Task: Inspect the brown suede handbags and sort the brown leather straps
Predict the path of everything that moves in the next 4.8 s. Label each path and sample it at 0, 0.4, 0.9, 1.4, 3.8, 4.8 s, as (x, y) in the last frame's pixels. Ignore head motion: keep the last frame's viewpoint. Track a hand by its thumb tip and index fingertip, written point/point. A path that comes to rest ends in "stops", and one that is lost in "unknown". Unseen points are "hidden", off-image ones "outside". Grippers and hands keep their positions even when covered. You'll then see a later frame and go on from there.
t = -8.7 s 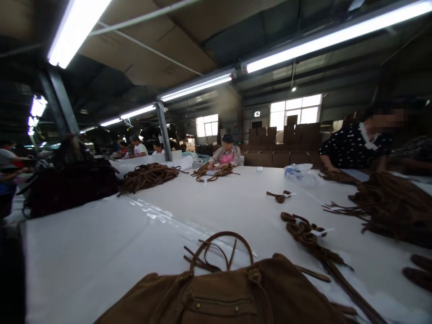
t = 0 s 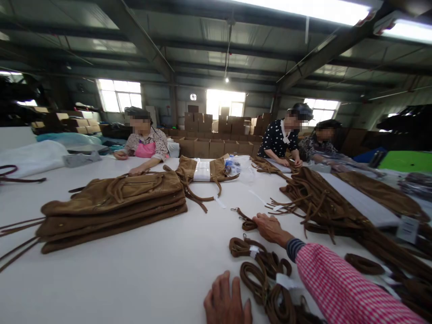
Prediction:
bunch of coiled brown straps: (262, 270) (259, 261) (267, 254) (283, 265) hidden hidden
right hand: (261, 224)/(255, 224) (246, 285)/(239, 267) (262, 282)/(247, 267) (275, 234)/(273, 224) unknown

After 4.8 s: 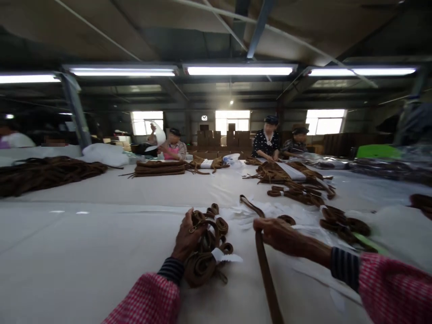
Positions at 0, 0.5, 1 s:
long loose brown strap: (261, 248) (259, 223) (257, 197)
left hand: (205, 223)/(193, 209) (215, 236)/(200, 217) (185, 225)/(183, 212)

